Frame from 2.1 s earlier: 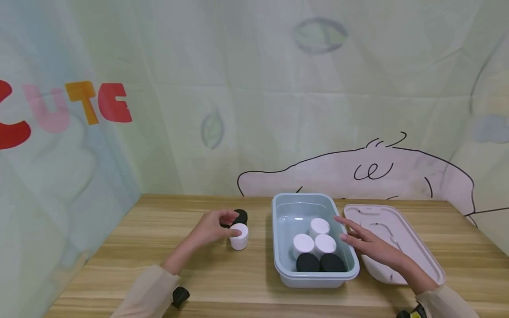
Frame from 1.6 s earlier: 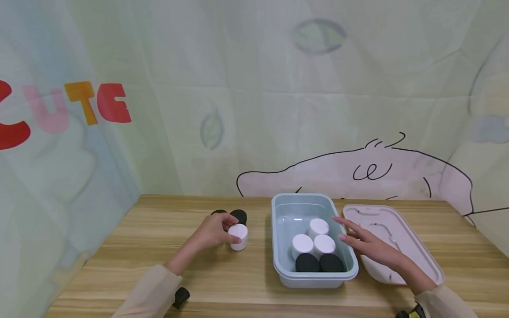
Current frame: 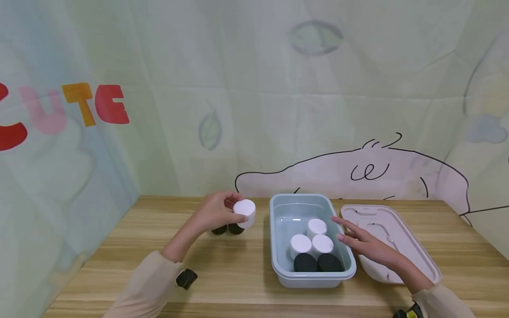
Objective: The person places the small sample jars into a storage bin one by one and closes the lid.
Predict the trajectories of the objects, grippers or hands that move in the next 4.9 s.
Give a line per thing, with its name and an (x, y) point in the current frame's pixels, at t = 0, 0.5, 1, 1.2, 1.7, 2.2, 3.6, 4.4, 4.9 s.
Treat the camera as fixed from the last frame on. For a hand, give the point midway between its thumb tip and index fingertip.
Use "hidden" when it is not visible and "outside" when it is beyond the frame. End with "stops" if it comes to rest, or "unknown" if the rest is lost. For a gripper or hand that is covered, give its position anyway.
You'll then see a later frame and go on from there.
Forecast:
small white jar: (244, 213) (270, 210) (289, 213) (294, 215) (298, 223) (298, 227) stops
left hand: (236, 209) (262, 206) (282, 208) (286, 211) (288, 222) (285, 226) (242, 205) (212, 215) (212, 216)

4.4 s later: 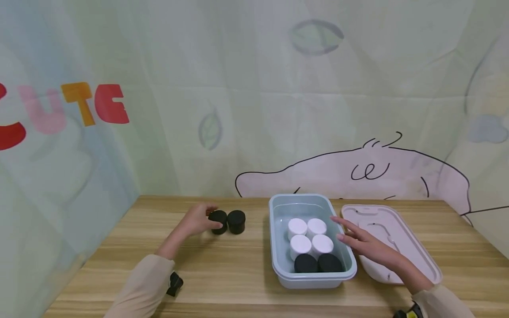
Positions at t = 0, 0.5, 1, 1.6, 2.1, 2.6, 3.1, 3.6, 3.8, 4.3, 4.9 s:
small black jar: (218, 222) (219, 221) (217, 210) (249, 194) (279, 197) (297, 203) (303, 209) (306, 213) stops
left hand: (212, 215) (212, 216) (211, 204) (242, 189) (272, 191) (290, 197) (296, 205) (297, 209) (296, 210) (294, 210) (259, 200)

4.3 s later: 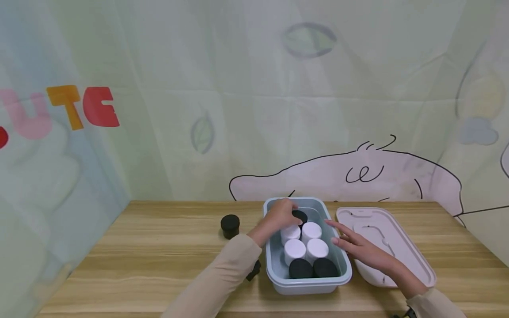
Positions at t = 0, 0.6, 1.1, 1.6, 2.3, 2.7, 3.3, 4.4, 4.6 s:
small black jar: (230, 226) (230, 226) (230, 226) (230, 226) (234, 222) (243, 207) (268, 200) (280, 211) (281, 211)
left hand: (289, 213) (253, 204) (224, 209) (224, 218) (228, 214) (237, 200) (262, 194) (274, 205) (275, 205)

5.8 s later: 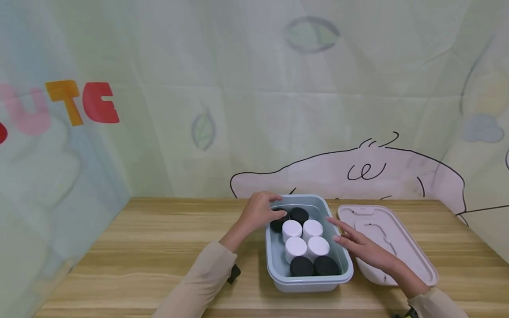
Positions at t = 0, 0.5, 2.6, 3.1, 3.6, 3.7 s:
white plastic bin lid: (383, 242) (383, 242) hidden (399, 235) (382, 224) (375, 221)
left hand: (275, 204) (302, 199) unknown
right hand: (320, 225) (341, 218) unknown

